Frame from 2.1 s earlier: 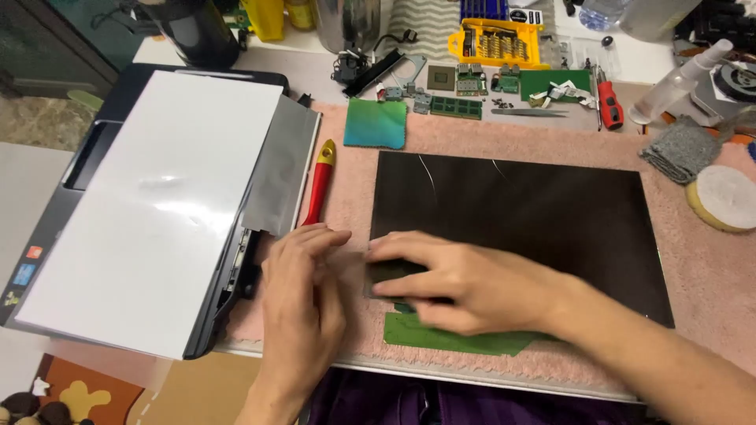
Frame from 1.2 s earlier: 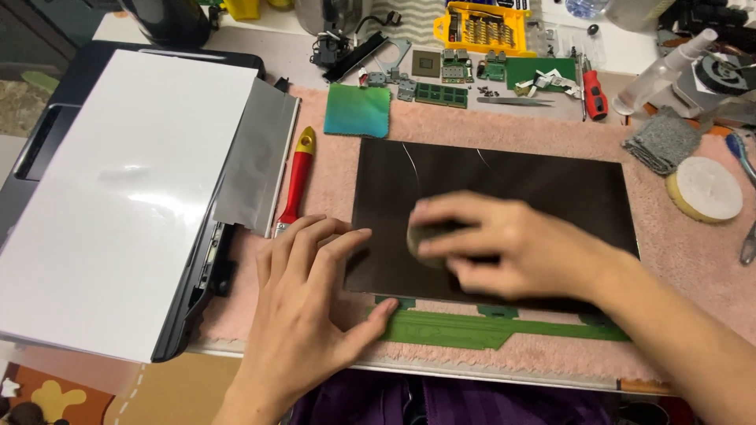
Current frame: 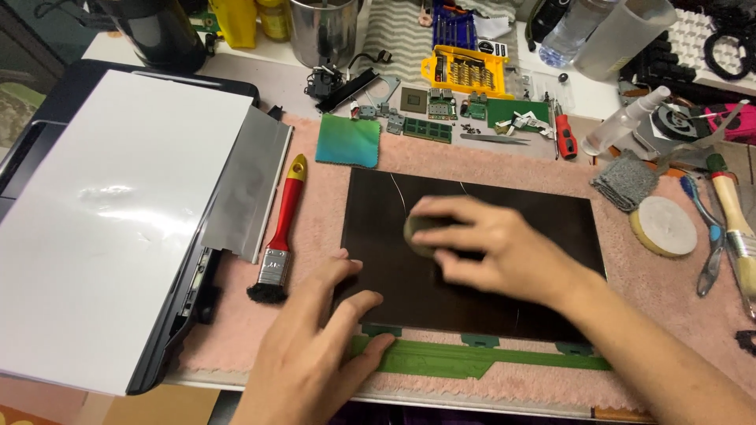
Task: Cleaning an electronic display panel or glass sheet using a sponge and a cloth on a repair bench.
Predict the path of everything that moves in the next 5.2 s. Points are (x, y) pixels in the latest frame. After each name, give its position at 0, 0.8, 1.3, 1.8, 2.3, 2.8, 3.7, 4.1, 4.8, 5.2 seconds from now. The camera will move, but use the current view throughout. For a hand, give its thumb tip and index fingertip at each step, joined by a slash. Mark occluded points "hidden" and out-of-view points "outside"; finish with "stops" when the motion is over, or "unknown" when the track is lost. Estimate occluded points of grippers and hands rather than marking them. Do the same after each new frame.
round olive-yellow sponge pad: (429, 233) (458, 258) (470, 259) (468, 258) (466, 257) (493, 254) (540, 316) (555, 307) (568, 217) (574, 231)
left hand: (387, 333)/(374, 301) (386, 332)/(366, 291) (397, 334)/(404, 317) (455, 380)/(481, 342) (481, 366)/(480, 334) (484, 352)/(479, 344) (496, 364)/(503, 338) (499, 369)/(506, 338) (494, 338)/(506, 342) (362, 241)/(354, 262)
right hand: (434, 255)/(412, 237) (469, 289)/(441, 265) (486, 290)/(452, 271) (479, 288)/(451, 270) (474, 286)/(450, 269) (501, 282)/(479, 266) (555, 350)/(528, 330) (565, 341)/(538, 322) (570, 243)/(553, 227) (576, 255)/(558, 234)

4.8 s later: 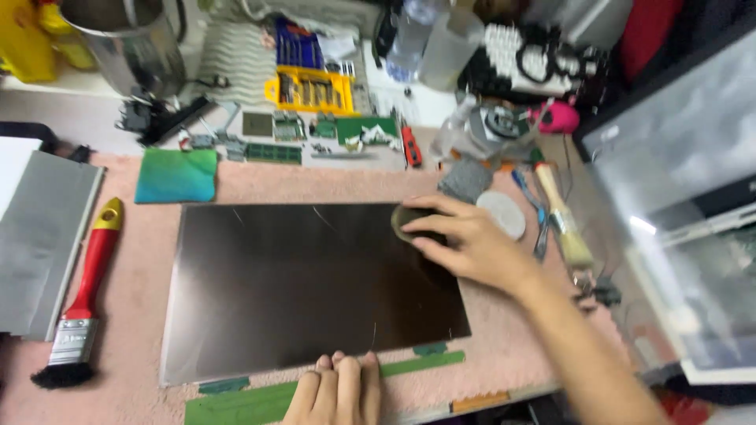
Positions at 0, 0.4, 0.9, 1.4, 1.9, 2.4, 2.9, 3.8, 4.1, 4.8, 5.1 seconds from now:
round olive-yellow sponge pad: (413, 221) (421, 232) (208, 222) (205, 222) (262, 215) (438, 209) (272, 223) (437, 234) (396, 237) (325, 268) (442, 268)
left hand: (354, 354)/(367, 355) (200, 282)/(192, 306) (157, 281)/(138, 288) (192, 287)/(186, 277) (197, 278)/(184, 301) (198, 283)/(199, 276) (190, 290)/(177, 273) (194, 313)/(167, 253) (151, 278)/(153, 245) (133, 273)/(155, 254) (173, 284)/(180, 263)
right hand: (418, 245)/(403, 232) (427, 254)/(408, 238) (211, 250)/(181, 232) (199, 246)/(183, 230) (258, 244)/(243, 231) (431, 231)/(418, 215) (272, 254)/(246, 230) (436, 257)/(417, 232) (393, 259)/(378, 232) (322, 294)/(303, 281) (437, 289)/(420, 271)

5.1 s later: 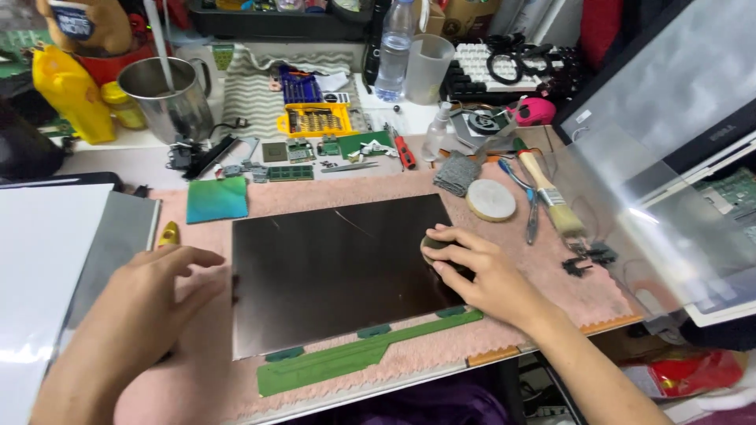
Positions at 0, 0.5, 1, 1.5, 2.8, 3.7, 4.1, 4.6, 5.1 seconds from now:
round olive-yellow sponge pad: (439, 249) (276, 300) (394, 275) (394, 274) (416, 291) (507, 236) (489, 231) (446, 200) (430, 236)
left hand: (216, 287)/(219, 270) (225, 281)/(228, 259) (237, 282)/(242, 251) (238, 276)/(247, 268) (236, 291)/(236, 265) (216, 299)/(209, 242) (234, 275)/(255, 225) (415, 307)/(406, 292) (417, 306)/(407, 291)
right hand: (437, 267)/(421, 254) (281, 323)/(258, 316) (401, 298)/(376, 289) (396, 298)/(375, 282) (419, 318)/(404, 315) (549, 206)/(493, 209) (483, 249)/(483, 207) (456, 213)/(441, 186) (476, 267)/(420, 225)

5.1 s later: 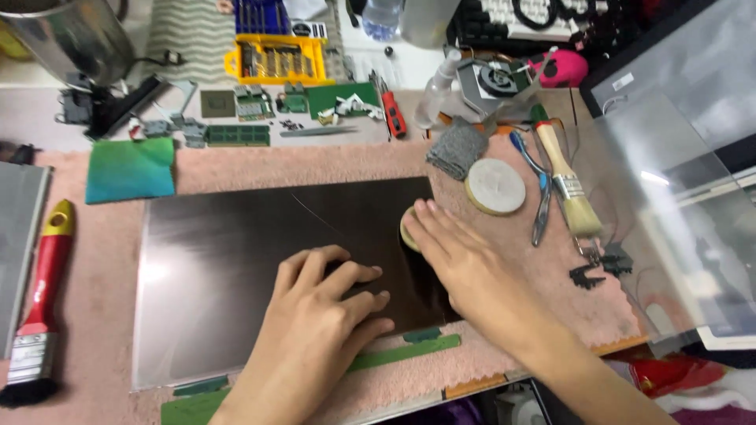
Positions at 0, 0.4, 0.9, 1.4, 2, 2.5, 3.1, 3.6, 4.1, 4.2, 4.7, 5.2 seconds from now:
round olive-yellow sponge pad: (417, 230) (447, 258) (421, 256) (501, 268) (514, 293) (516, 295) (522, 303) (528, 260) (536, 256) (524, 268) stops
left hand: (393, 324)/(382, 304) (391, 325)/(382, 302) (391, 324)/(385, 299) (391, 326)/(386, 301) (390, 326)/(387, 301) (516, 357)/(493, 286) (516, 282)/(504, 286) (465, 254)/(456, 274) (414, 260)/(442, 224) (340, 221)/(344, 221) (185, 218)/(186, 220) (176, 246)/(179, 246)
right hand: (469, 269)/(405, 217) (483, 296)/(435, 249) (486, 290)/(406, 248) (527, 294)/(492, 257) (543, 307)/(504, 301) (537, 310)/(521, 251) (532, 322)/(522, 262) (524, 300)/(512, 259) (492, 276)/(474, 259) (474, 275)/(457, 245) (403, 263)/(390, 245) (452, 194)/(445, 136)

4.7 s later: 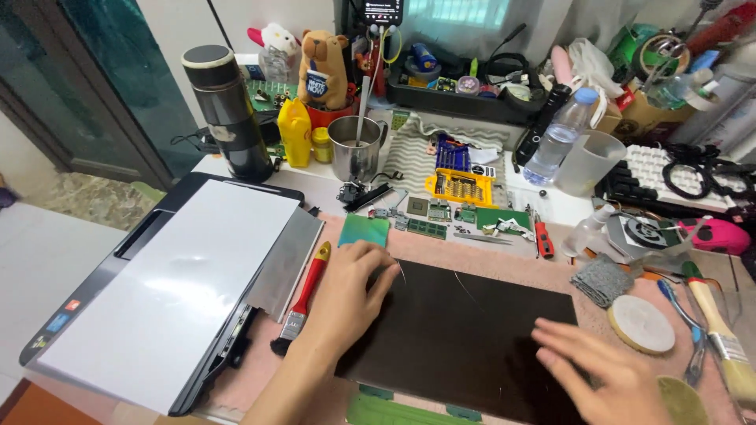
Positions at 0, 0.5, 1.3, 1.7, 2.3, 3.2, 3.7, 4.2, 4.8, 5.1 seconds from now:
grey knitted cloth: (601, 281) (593, 286) (504, 307) (454, 320) (414, 312) (429, 326) (439, 326) (447, 328) (444, 327) (453, 338)
left hand: (397, 268)/(393, 270) (395, 283)/(393, 284) (458, 321)/(442, 267) (419, 320)/(428, 309) (394, 307)/(413, 287) (422, 324)/(430, 313) (432, 344)/(433, 329) (437, 347)/(435, 339) (430, 340)/(433, 333) (434, 339)/(429, 323)
right hand: (541, 356)/(531, 336) (590, 316)/(588, 265) (562, 296)/(538, 271) (443, 325)/(446, 303) (431, 320)/(435, 283) (444, 321)/(453, 283) (454, 339)/(452, 314) (455, 345)/(463, 337) (460, 343)/(466, 336) (472, 348)/(471, 349)

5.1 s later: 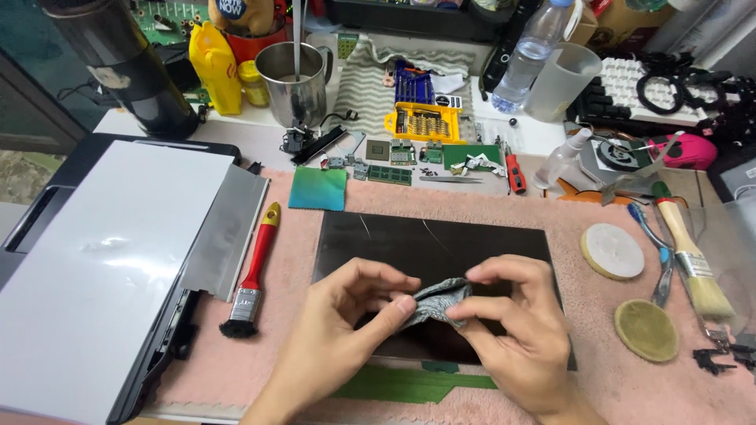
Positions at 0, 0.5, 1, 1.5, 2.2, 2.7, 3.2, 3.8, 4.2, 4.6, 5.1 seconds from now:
grey knitted cloth: (432, 302) (419, 329) (419, 301) (413, 293) (387, 283) (363, 240) (349, 244) (350, 238) (350, 224) (346, 263) (348, 245)
left hand: (411, 305)/(404, 287) (419, 315)/(422, 316) (436, 326)/(427, 283) (407, 297)/(414, 265) (375, 272)/(375, 263) (303, 276)/(310, 266) (308, 269)/(312, 257) (283, 254)/(288, 263) (288, 244)/(295, 246) (296, 238)/(294, 234) (293, 244)/(297, 239)
right hand: (453, 307)/(452, 309) (451, 320)/(450, 334) (435, 293)/(433, 266) (429, 291)/(440, 282) (365, 310)/(361, 249) (379, 247)/(347, 232) (372, 238)/(324, 228) (370, 232)/(323, 219) (367, 225)/(327, 211) (349, 259)/(317, 247) (364, 243)/(327, 231)

